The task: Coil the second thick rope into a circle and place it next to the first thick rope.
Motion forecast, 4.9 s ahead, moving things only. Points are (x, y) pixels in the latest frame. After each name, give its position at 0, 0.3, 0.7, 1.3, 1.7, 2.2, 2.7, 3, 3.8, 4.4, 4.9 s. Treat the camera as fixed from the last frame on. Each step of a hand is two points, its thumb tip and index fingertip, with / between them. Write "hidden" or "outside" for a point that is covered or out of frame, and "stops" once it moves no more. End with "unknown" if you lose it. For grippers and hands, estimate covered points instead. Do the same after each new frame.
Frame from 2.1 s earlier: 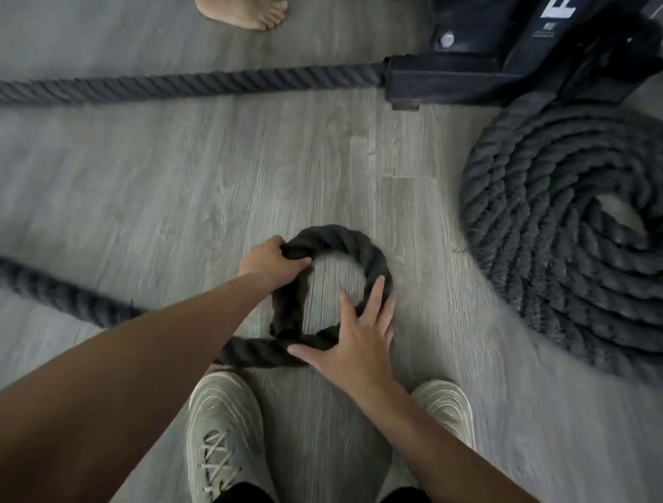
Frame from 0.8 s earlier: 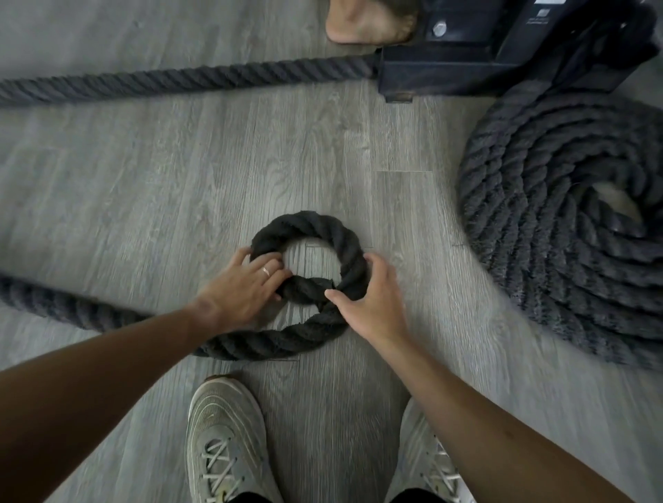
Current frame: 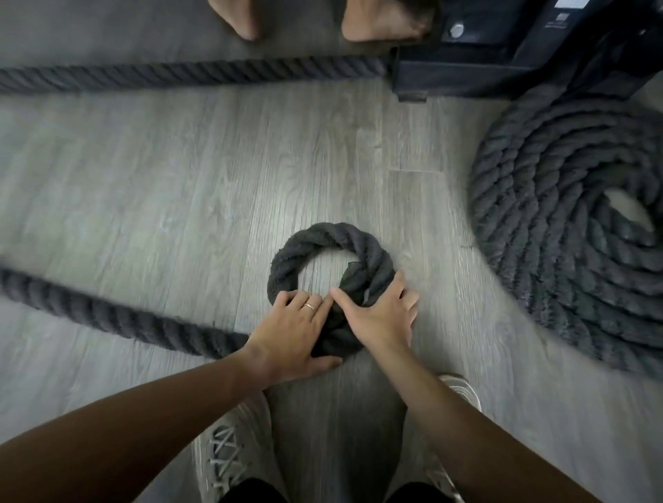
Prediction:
thick black battle rope: (331, 236) (332, 235) (327, 231) (352, 244) (361, 256) (335, 253) (337, 247) (343, 245) (342, 233) (345, 233) (342, 224)
left hand: (343, 359)/(323, 295) (298, 258)/(290, 239) (296, 290)/(259, 254) (334, 273)/(355, 220) (341, 270)/(361, 229) (293, 248)/(270, 247) (289, 276)/(266, 261) (331, 265)/(328, 218) (318, 291)/(275, 259) (323, 256)/(306, 214) (316, 270)/(274, 244)
right hand: (336, 287)/(396, 271) (335, 288)/(391, 262) (336, 273)/(370, 226) (342, 273)/(386, 258) (315, 320)/(390, 274) (355, 282)/(379, 255) (360, 259)/(389, 240) (361, 259)/(390, 239) (357, 259)/(400, 234) (361, 294)/(415, 256) (366, 254)/(375, 222)

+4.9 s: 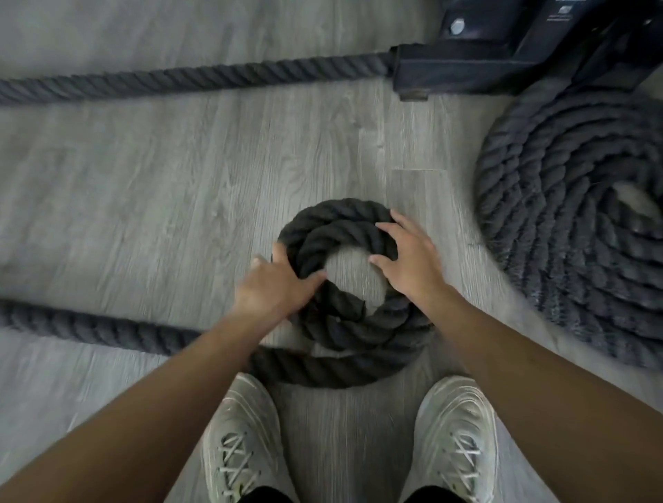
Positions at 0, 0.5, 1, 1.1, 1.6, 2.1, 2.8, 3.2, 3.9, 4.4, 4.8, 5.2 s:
thick black battle rope: (347, 225) (352, 228) (348, 221) (347, 219) (344, 303) (344, 310) (342, 316) (344, 311) (341, 307) (336, 302) (333, 301) (333, 297)
left hand: (322, 272)/(279, 247) (324, 242)/(310, 204) (301, 293)/(262, 282) (299, 279)/(256, 257) (276, 253)/(263, 241) (272, 255)/(250, 263) (289, 333)/(263, 329) (263, 254)/(247, 248) (265, 271)/(238, 285) (259, 287)/(242, 305) (260, 283)/(226, 280) (251, 273)/(234, 281)
right hand: (372, 255)/(380, 223) (387, 299)/(440, 270) (375, 243)/(393, 208) (387, 247)/(411, 218) (408, 285)/(412, 264) (418, 266)/(445, 258) (398, 210)/(402, 211) (413, 313)/(433, 305) (423, 256)/(435, 252) (414, 264)/(430, 253) (404, 277)/(418, 269) (403, 287)/(419, 271)

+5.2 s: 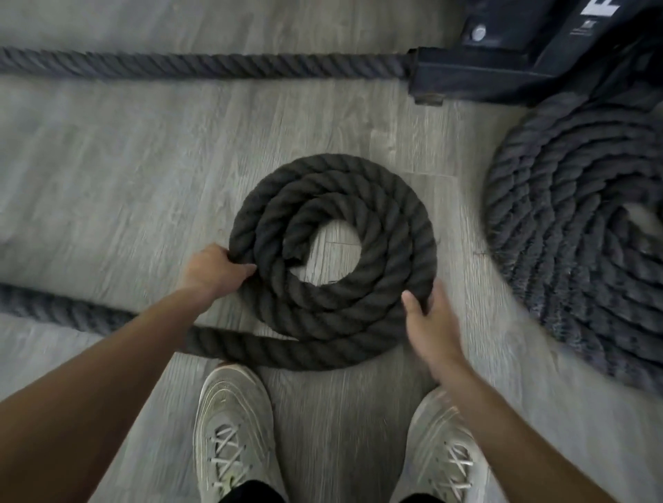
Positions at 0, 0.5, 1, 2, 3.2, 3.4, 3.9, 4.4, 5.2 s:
thick black battle rope: (334, 296) (341, 298) (331, 294) (330, 271) (329, 266) (328, 265) (327, 268) (329, 266) (335, 266)
left hand: (254, 265)/(235, 272) (253, 236)/(226, 245) (266, 285)/(218, 267) (282, 313)/(244, 280) (232, 237)/(203, 233) (238, 237)/(211, 231) (279, 299)/(250, 299) (240, 246)/(204, 223) (242, 241)/(210, 219)
right hand: (405, 291)/(422, 276) (411, 291)/(442, 279) (424, 274)/(441, 259) (435, 233)/(445, 242) (396, 305)/(428, 296) (388, 315)/(422, 306) (434, 241)/(448, 242) (398, 311)/(441, 299) (385, 324)/(437, 311)

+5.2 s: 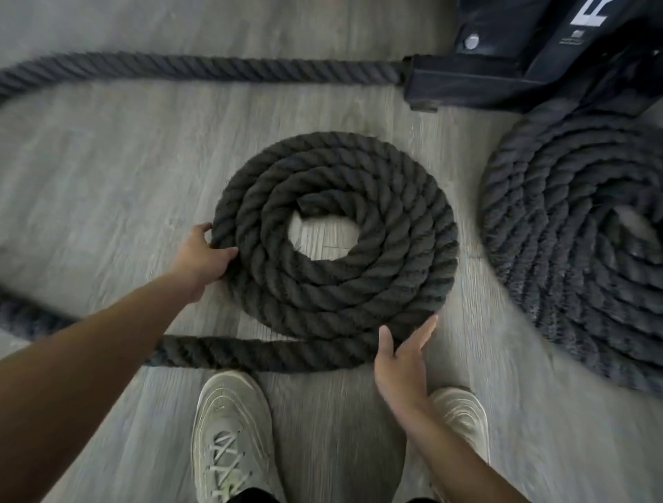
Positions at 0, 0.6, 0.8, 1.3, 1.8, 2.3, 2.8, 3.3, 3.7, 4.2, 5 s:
thick black battle rope: (334, 270) (327, 267) (325, 267) (329, 260) (334, 268) (332, 266) (330, 267) (333, 246) (331, 242) (331, 235) (334, 232)
left hand: (240, 245)/(208, 224) (264, 289)/(239, 255) (230, 240)/(197, 218) (260, 289)/(226, 235) (247, 259)/(208, 226) (278, 300)/(235, 250) (245, 251)/(203, 223) (292, 325)/(237, 264) (244, 258)/(206, 229) (304, 327)/(262, 272) (247, 255)/(227, 241)
right hand: (384, 327)/(435, 314) (420, 266)/(443, 257) (395, 313)/(422, 296) (430, 242)/(439, 248) (401, 308)/(427, 302) (430, 263)/(436, 259) (392, 318)/(414, 318) (455, 242)/(469, 244) (395, 309)/(413, 309) (449, 230)/(460, 234) (384, 308)/(442, 287)

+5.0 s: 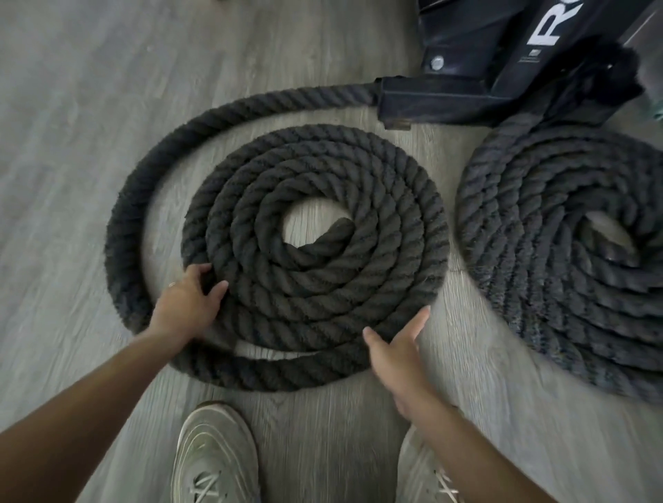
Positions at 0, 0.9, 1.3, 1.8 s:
thick black battle rope: (313, 255) (311, 257) (317, 237) (316, 238)
left hand: (226, 284)/(206, 270) (281, 347)/(284, 256) (336, 319)/(304, 251) (335, 317)/(305, 259)
right hand: (367, 329)/(424, 304) (379, 326)/(432, 295) (412, 280)/(452, 238) (414, 280)/(441, 278)

